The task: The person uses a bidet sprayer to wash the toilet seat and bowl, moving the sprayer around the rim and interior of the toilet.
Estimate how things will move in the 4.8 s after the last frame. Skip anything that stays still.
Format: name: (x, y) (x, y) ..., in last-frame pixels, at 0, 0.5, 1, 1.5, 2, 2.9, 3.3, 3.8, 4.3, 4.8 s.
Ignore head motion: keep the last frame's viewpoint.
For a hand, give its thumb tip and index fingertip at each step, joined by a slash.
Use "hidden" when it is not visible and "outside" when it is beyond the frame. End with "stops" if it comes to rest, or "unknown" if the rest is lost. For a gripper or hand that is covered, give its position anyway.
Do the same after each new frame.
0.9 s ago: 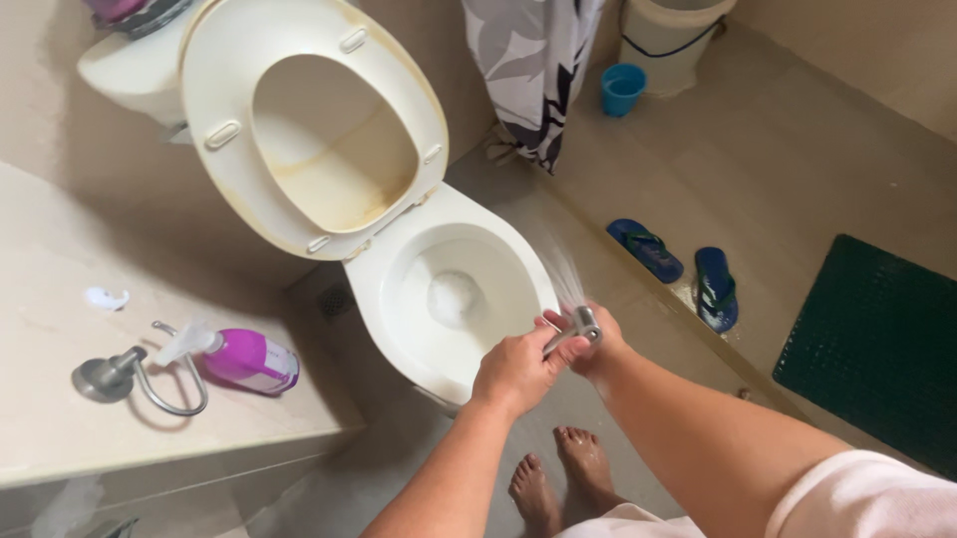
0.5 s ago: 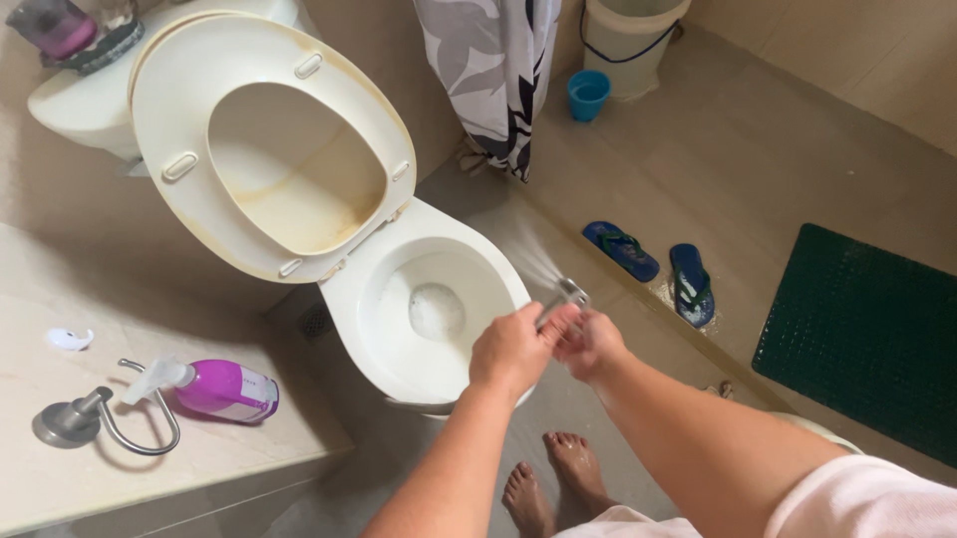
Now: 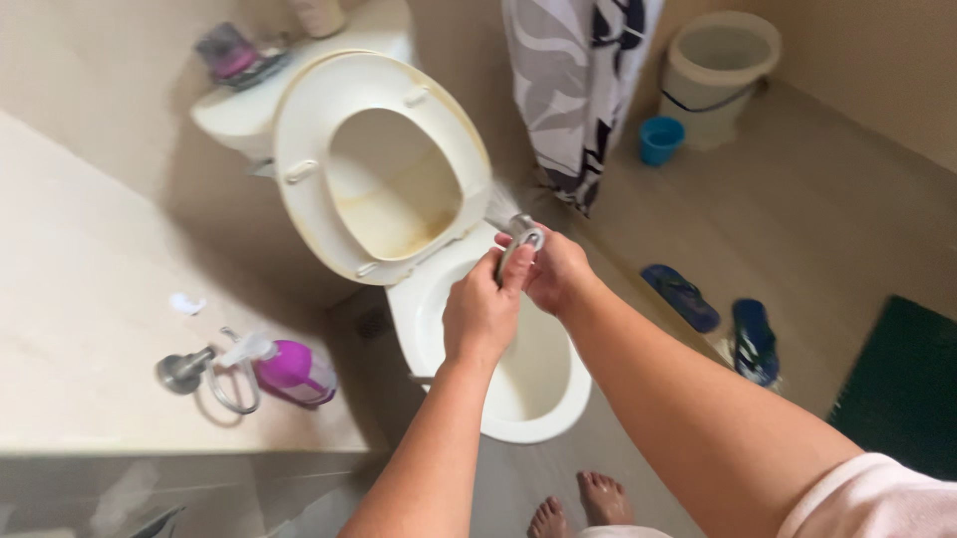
chrome bidet sprayer: (520, 239) (380, 260) (368, 409) (332, 326) (346, 359) (348, 457) (353, 381) (362, 358) (351, 348) (333, 325)
left hand: (529, 245)/(515, 271) (378, 271)/(395, 295) (365, 417)/(382, 421) (331, 325)/(351, 345) (347, 369)/(367, 370) (342, 464)/(392, 462) (348, 390)/(375, 392) (359, 368)/(391, 386) (351, 356)/(380, 371) (333, 329)/(358, 341)
right hand: (535, 228)/(519, 224) (482, 266)/(470, 266) (435, 354)/(431, 356) (439, 362)/(431, 366) (445, 365)/(439, 368) (436, 382)/(433, 384) (441, 381)/(438, 384) (447, 376)/(441, 380) (447, 368)/(442, 372) (451, 361)/(447, 364)

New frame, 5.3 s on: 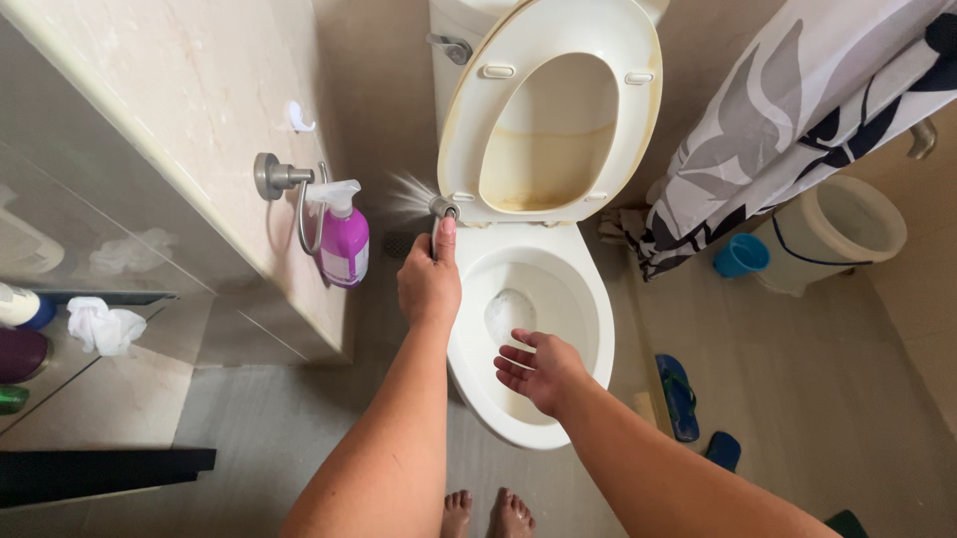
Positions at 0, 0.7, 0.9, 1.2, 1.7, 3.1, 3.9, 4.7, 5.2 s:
chrome bidet sprayer: (443, 218) (415, 397) (401, 374) (451, 344) (539, 469) (774, 421) (791, 382) (700, 465) (537, 397)
left hand: (447, 219)/(446, 253) (416, 405)/(418, 421) (400, 389)/(404, 391) (444, 357)/(445, 382) (545, 476)/(513, 485) (791, 431)/(736, 424) (811, 397)/(758, 395) (713, 475)/(670, 460) (543, 407)/(508, 413)
right hand: (526, 336)/(514, 337) (516, 369)/(505, 369) (505, 370)/(495, 371) (508, 370)/(498, 371) (563, 392)/(552, 389) (769, 423)/(756, 419) (767, 407)/(754, 399) (671, 460)/(663, 466) (599, 410)/(585, 409)

